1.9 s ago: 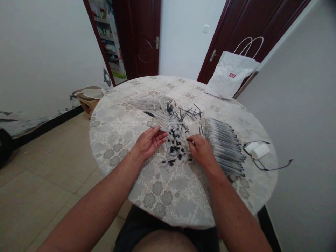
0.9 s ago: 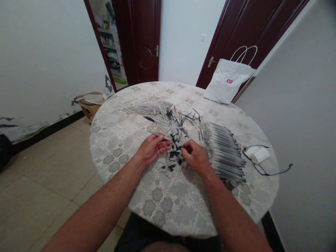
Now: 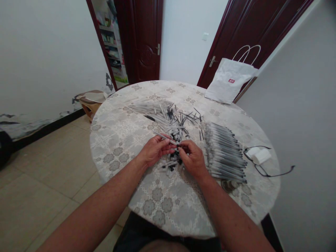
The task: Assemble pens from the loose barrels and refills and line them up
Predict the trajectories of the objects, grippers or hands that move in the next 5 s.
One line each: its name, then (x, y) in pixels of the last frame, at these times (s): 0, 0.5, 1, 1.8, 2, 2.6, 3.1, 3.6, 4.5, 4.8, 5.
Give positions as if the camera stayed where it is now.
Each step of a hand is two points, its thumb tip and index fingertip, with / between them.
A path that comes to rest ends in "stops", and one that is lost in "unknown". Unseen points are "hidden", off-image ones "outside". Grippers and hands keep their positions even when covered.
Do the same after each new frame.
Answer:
translucent pen barrel: (167, 140) (168, 140) (167, 140) (167, 140) (166, 141) (167, 142) (174, 139) (177, 136) (171, 139) stops
left hand: (171, 141)/(169, 138) (172, 142)/(171, 139) (172, 142)/(171, 140) (173, 144)/(173, 142) (172, 143)/(172, 141) (173, 144)/(172, 142) (173, 150)/(171, 146) (170, 156)/(174, 152) (152, 130)/(149, 130) (155, 131)/(151, 130) (158, 132)/(154, 132)
right hand: (180, 149)/(178, 147) (181, 147)/(179, 145) (180, 149)/(180, 144) (182, 147)/(180, 154) (179, 149)/(179, 146) (180, 148)/(179, 152) (184, 146)/(182, 145) (187, 144)/(186, 142) (184, 146)/(184, 144) stops

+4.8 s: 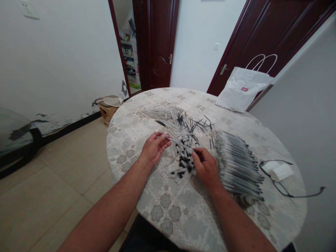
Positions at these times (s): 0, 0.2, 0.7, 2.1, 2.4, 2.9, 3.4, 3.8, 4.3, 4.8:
translucent pen barrel: (182, 145) (182, 145) (182, 147) (237, 155) (236, 153) hidden hidden hidden hidden hidden
left hand: (167, 136)/(163, 135) (169, 137)/(165, 137) (171, 139)/(169, 138) (174, 148)/(172, 145) (174, 148)/(172, 145) (172, 149)/(170, 142) (167, 149)/(166, 148) (166, 145)/(166, 143) (168, 139)/(167, 135) (169, 140)/(169, 135)
right hand: (194, 154)/(193, 151) (194, 154)/(193, 151) (193, 155)/(190, 152) (247, 159)/(243, 155) (244, 156)/(241, 153) (208, 151)/(203, 149) (196, 155)/(196, 154) (194, 155)/(193, 154) (201, 153)/(199, 146) (200, 152)/(198, 149)

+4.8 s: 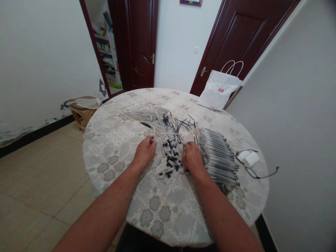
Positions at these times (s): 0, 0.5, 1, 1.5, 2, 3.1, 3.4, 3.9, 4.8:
translucent pen barrel: (154, 134) (157, 132) (154, 133) (156, 138) (156, 140) (161, 142) (165, 148) (156, 141) (158, 143)
black ink refill: hidden hidden hidden (184, 144) (175, 141) (170, 147) hidden hidden hidden
left hand: (156, 142)/(155, 137) (160, 141)/(159, 137) (158, 140)/(159, 138) (159, 141)/(159, 138) (157, 137)/(154, 139) (163, 142)/(160, 142) (166, 146)/(163, 146) (155, 137)/(155, 139) (160, 140)/(158, 141)
right hand: (186, 151)/(184, 148) (186, 145)/(186, 145) (189, 152)/(190, 153) (193, 144)/(190, 143) (191, 139)/(188, 139) (175, 150)/(173, 148) (171, 154)/(173, 154) (189, 146)/(186, 143) (183, 147)/(180, 147)

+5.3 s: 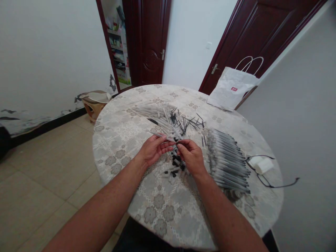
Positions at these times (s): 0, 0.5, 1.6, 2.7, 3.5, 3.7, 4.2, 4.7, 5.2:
translucent pen barrel: (164, 139) (166, 139) (166, 139) (167, 141) (167, 142) (167, 142) (167, 141) (173, 139) (181, 134)
left hand: (167, 137)/(165, 137) (168, 138)/(166, 138) (170, 139)/(167, 139) (172, 142)/(168, 141) (172, 142)/(168, 141) (172, 142)/(168, 141) (173, 142)/(169, 142) (169, 138)/(168, 143) (167, 156)/(167, 153)
right hand: (178, 145)/(178, 143) (176, 147)/(176, 145) (178, 146)/(179, 144) (180, 147)/(179, 151) (180, 148)/(179, 150) (179, 149)/(178, 148) (179, 149)/(178, 149) (185, 146)/(183, 152) (194, 143)/(195, 141)

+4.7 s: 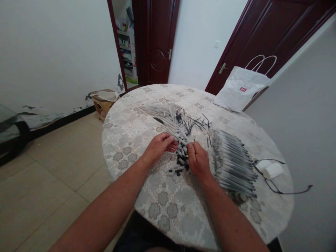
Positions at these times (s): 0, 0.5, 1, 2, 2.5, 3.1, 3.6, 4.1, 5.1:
translucent pen barrel: (178, 139) (187, 133) (187, 135) (188, 136) (189, 138) (187, 142) (183, 142) (174, 143) (174, 144)
translucent pen cap: hidden hidden hidden hidden (173, 143) (174, 139) (173, 139) (165, 135) hidden
left hand: (175, 137)/(174, 142) (172, 154)/(172, 152) (170, 147)/(174, 141) (170, 148)/(171, 148) (173, 148)/(174, 144) (172, 142)/(173, 139) (171, 140)/(173, 137) (164, 132)/(165, 132) (164, 133)/(166, 134)
right hand: (190, 146)/(188, 151) (199, 143)/(200, 141) (198, 143)/(199, 141) (200, 143)/(199, 142) (203, 144)/(201, 144) (203, 145)/(202, 147) (196, 146)/(195, 147) (184, 151)/(181, 147) (183, 150)/(178, 149)

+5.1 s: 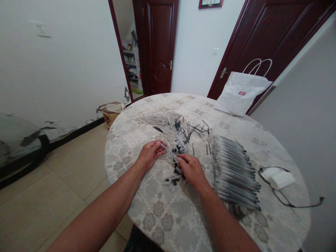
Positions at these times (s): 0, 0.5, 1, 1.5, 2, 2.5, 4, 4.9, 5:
translucent pen barrel: (171, 153) (169, 151) (185, 151) (227, 147) hidden hidden hidden hidden hidden
black ink refill: hidden hidden hidden hidden hidden hidden (174, 154) (186, 153) (187, 153)
left hand: (161, 142)/(163, 143) (162, 143)/(164, 143) (170, 150)/(172, 151) (170, 149)/(171, 150) (168, 147)/(169, 148) (172, 157)/(174, 155) (161, 144)/(158, 141) (163, 144)/(161, 139) (163, 144)/(161, 140)
right hand: (178, 159)/(174, 158) (176, 159)/(174, 158) (196, 153)/(194, 152) (233, 152)/(229, 149) (200, 153)/(194, 147) (185, 154)/(182, 150) (180, 157)/(177, 155) (181, 153)/(181, 153) (182, 153)/(182, 153)

